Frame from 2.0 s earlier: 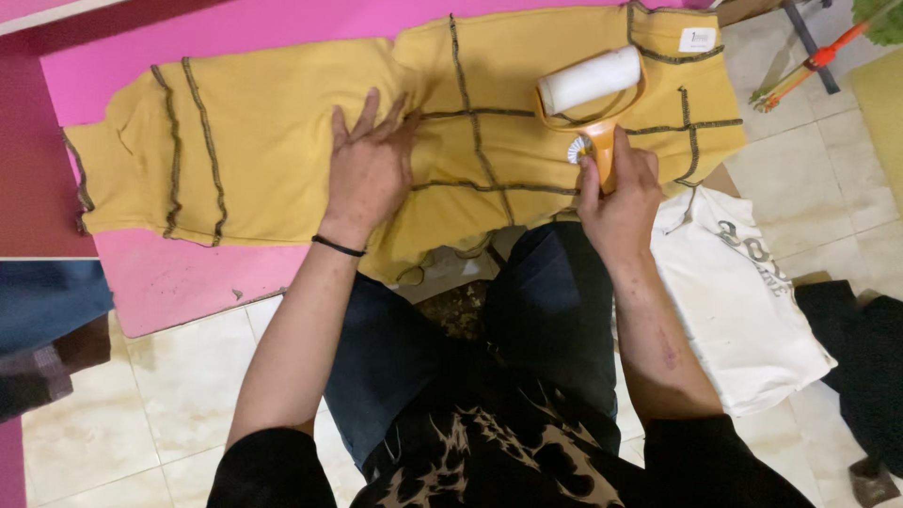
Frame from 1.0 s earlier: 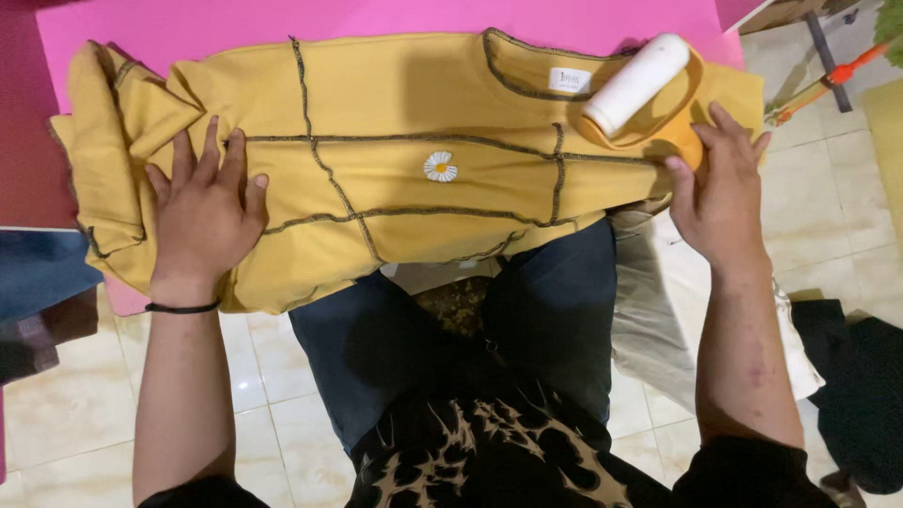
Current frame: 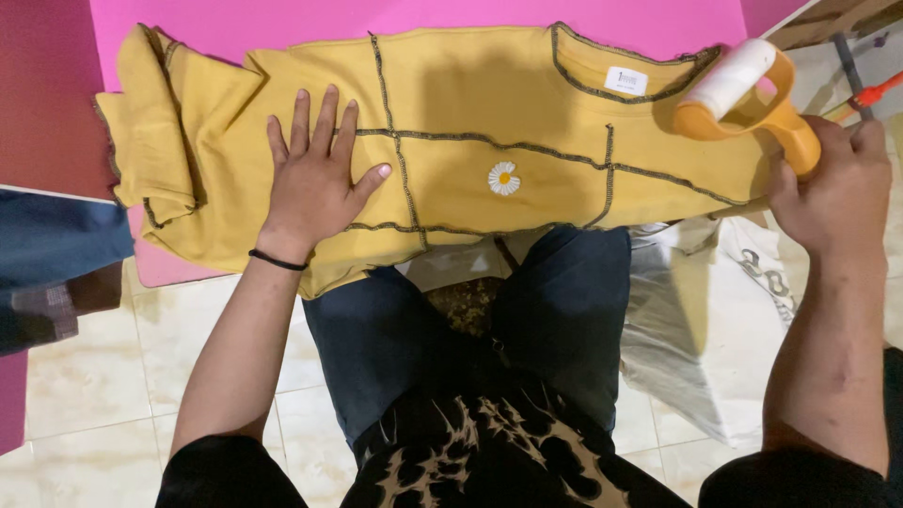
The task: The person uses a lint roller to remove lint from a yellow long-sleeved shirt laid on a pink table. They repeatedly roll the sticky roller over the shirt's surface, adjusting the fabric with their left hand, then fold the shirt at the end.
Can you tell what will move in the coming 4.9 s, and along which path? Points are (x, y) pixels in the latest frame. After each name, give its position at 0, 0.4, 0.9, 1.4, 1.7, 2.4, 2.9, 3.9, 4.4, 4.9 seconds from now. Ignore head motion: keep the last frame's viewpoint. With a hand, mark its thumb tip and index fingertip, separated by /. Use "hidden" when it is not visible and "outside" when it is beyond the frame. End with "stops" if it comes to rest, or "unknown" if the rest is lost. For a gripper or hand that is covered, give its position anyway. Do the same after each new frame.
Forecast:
orange-handled lint roller: (738, 96) (616, 46) (685, 85) (593, 83) (581, 5) (581, 89) (590, 13) (214, 126) (287, 148) (250, 153)
yellow long-sleeved shirt: (430, 148) (419, 145) (435, 152) (436, 154) (444, 121) (447, 131) (447, 118) (416, 102) (415, 92) (387, 107)
left hand: (386, 171)/(348, 105) (309, 130)/(246, 71) (410, 195)/(408, 126) (448, 123)/(450, 55) (431, 41)/outside (301, 178)/(278, 99) (270, 110)/(236, 45) (241, 242)/(118, 180) (237, 186)/(156, 102) (233, 287)/(72, 206)
right hand: (782, 162)/(799, 135) (743, 91)/(732, 36) (746, 182)/(744, 132) (650, 141)/(661, 106) (651, 26)/(656, 0) (628, 121)/(643, 83) (638, 49)/(659, 18) (268, 136)/(256, 95) (341, 155)/(330, 114) (294, 161)/(274, 116)

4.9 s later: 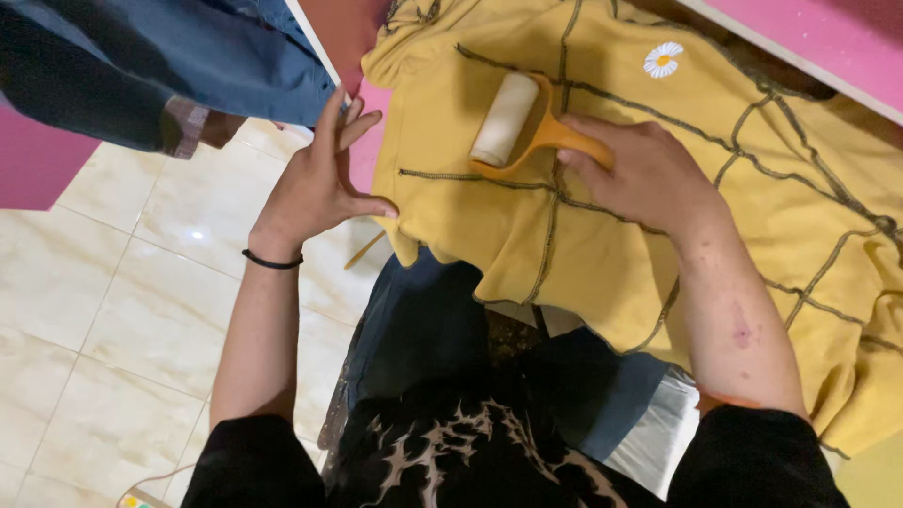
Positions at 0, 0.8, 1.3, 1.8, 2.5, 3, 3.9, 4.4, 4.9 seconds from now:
orange-handled lint roller: (518, 126) (596, 162) (451, 149) (517, 164) (595, 211) (540, 177) (557, 184) (603, 207) (571, 197)
yellow long-sleeved shirt: (649, 155) (663, 195) (667, 183) (660, 191) (650, 188) (662, 183) (665, 181) (661, 186) (662, 175)
left hand: (398, 218)/(343, 80) (391, 222)/(361, 99) (381, 223)/(363, 110) (375, 186)/(371, 134) (394, 140)/(387, 119) (426, 193)/(423, 134) (389, 214)/(419, 137) (414, 186)/(412, 112) (451, 179)/(460, 133)
right hand: (556, 154)/(555, 109) (652, 191)/(650, 153) (502, 174)/(493, 136) (567, 196)/(565, 154) (647, 251)/(642, 207) (580, 219)/(584, 176) (601, 220)/(596, 175) (648, 249)/(641, 198) (604, 240)/(624, 184)

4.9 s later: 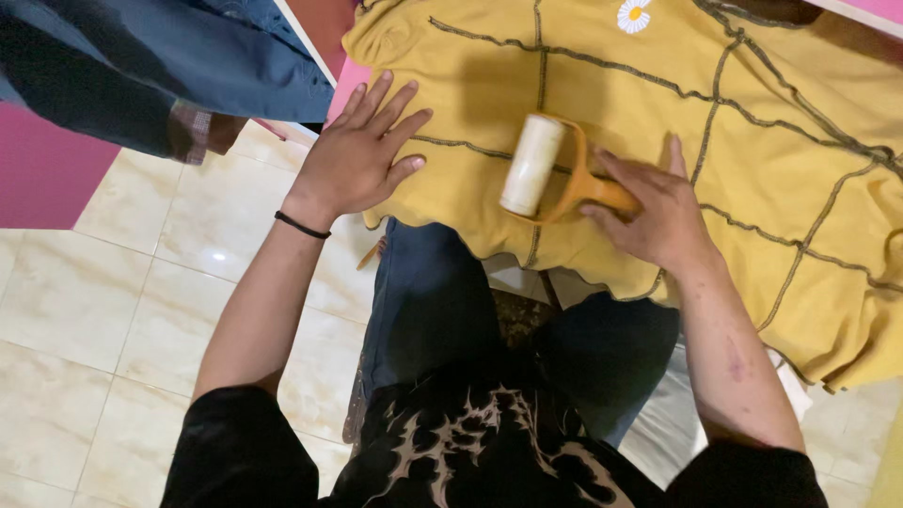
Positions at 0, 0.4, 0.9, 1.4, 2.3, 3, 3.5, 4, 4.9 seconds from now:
orange-handled lint roller: (546, 171) (625, 117) (615, 145) (491, 146) (420, 168) (440, 176) (412, 120) (470, 130) (522, 133)
yellow long-sleeved shirt: (635, 141) (658, 156) (653, 144) (657, 161) (641, 162) (645, 156) (642, 150) (656, 166) (653, 168)
left hand: (423, 161)/(428, 113) (451, 105)/(459, 51) (428, 155)/(426, 90) (386, 151)/(380, 80) (363, 141)/(337, 103) (354, 146)/(326, 110) (348, 142)/(326, 115) (380, 144)/(368, 117) (478, 132)/(491, 94)
right hand: (583, 213)/(598, 153) (653, 163)/(673, 105) (667, 184)/(669, 140) (545, 177)/(537, 140) (468, 194)/(459, 155) (485, 205)/(473, 159) (453, 148)/(447, 103) (509, 156)/(502, 127) (549, 164)/(549, 124)

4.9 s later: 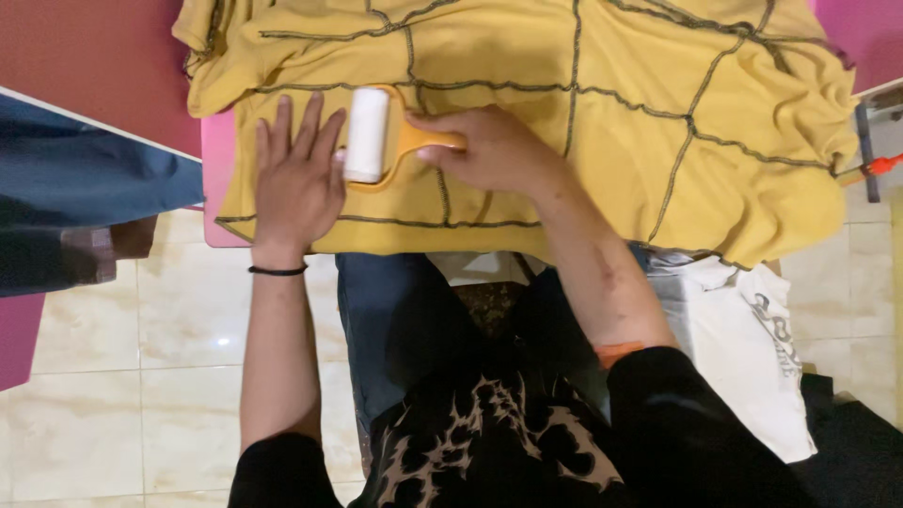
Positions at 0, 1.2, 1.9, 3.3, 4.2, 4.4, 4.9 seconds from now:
orange-handled lint roller: (381, 137) (539, 187) (467, 191) (492, 105) (465, 83) (519, 125) (479, 103)
yellow long-sleeved shirt: (529, 120) (517, 128) (523, 118) (511, 108) (521, 92) (513, 94) (506, 126)
left hand: (343, 150)/(340, 109) (369, 117)/(362, 75) (375, 133)/(375, 93) (401, 183)/(357, 91) (388, 168)/(353, 100) (382, 146)/(349, 103) (426, 127)/(425, 87)
right hand: (417, 157)/(406, 117) (582, 213)/(571, 168) (517, 210)/(496, 175) (522, 138)/(526, 94) (501, 123)/(505, 84) (549, 168)/(553, 128) (512, 136)/(518, 100)

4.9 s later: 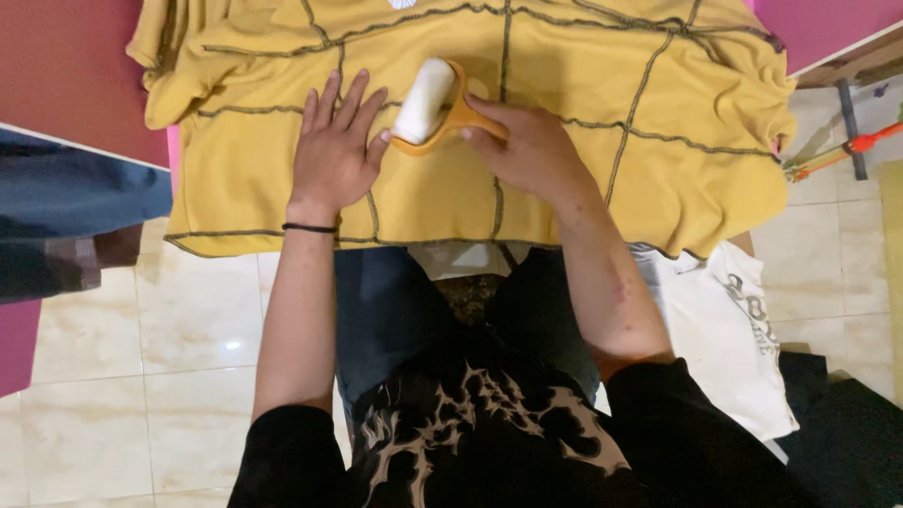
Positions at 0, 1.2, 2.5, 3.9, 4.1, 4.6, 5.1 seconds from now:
orange-handled lint roller: (433, 107) (596, 197) (485, 111) (551, 148) (509, 101) (589, 144) (620, 212)
yellow long-sleeved shirt: (466, 127) (443, 147) (439, 142) (446, 113) stops
left hand: (386, 133)/(382, 94) (470, 93)/(474, 44) (430, 196)/(425, 101) (416, 200)/(420, 82) (408, 202)/(413, 84) (494, 214)/(505, 115) (469, 220)/(496, 111)
right hand: (467, 137)/(472, 102) (629, 237)/(638, 194) (511, 145)/(520, 102) (577, 191)/(590, 152) (529, 141)/(542, 106) (610, 183)/(627, 149) (643, 262)/(660, 222)

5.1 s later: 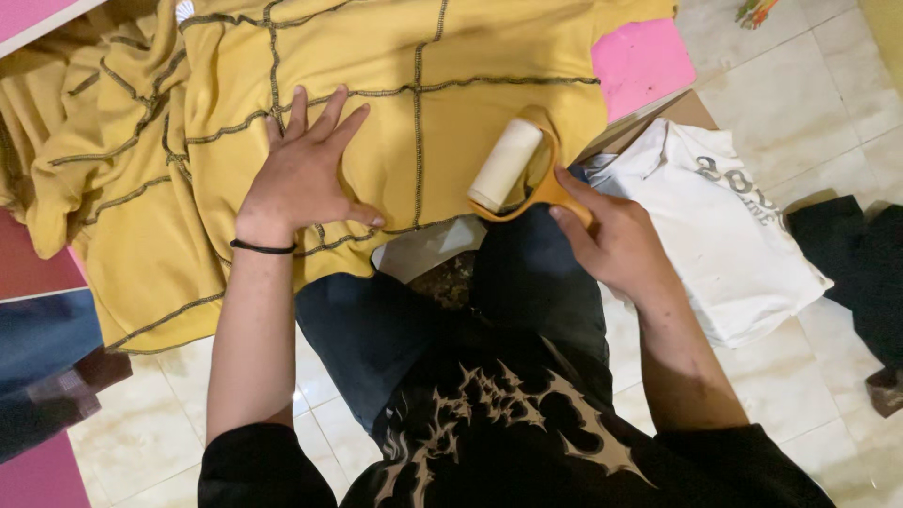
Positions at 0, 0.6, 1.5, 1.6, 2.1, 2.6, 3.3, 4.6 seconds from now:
orange-handled lint roller: (516, 171) (675, 96) (619, 29) (613, 40) (649, 23) (461, 96) (488, 86) (512, 113)
yellow long-sleeved shirt: (310, 134) (330, 149) (326, 129) (322, 131) (304, 139) (300, 154) (290, 148) (291, 139)
left hand: (377, 227)/(364, 109) (541, 76)/(564, 50) (463, 116)/(442, 41) (450, 153)/(418, 77) (414, 205)/(391, 115) (416, 187)/(422, 69) (379, 184)/(396, 53) (396, 148)/(393, 65)
right hand: (555, 214)/(560, 168) (633, 166)/(663, 160) (593, 115)/(640, 99) (578, 130)/(631, 110) (645, 101)/(682, 82) (498, 140)/(494, 92) (529, 134)/(528, 88) (554, 163)/(567, 91)

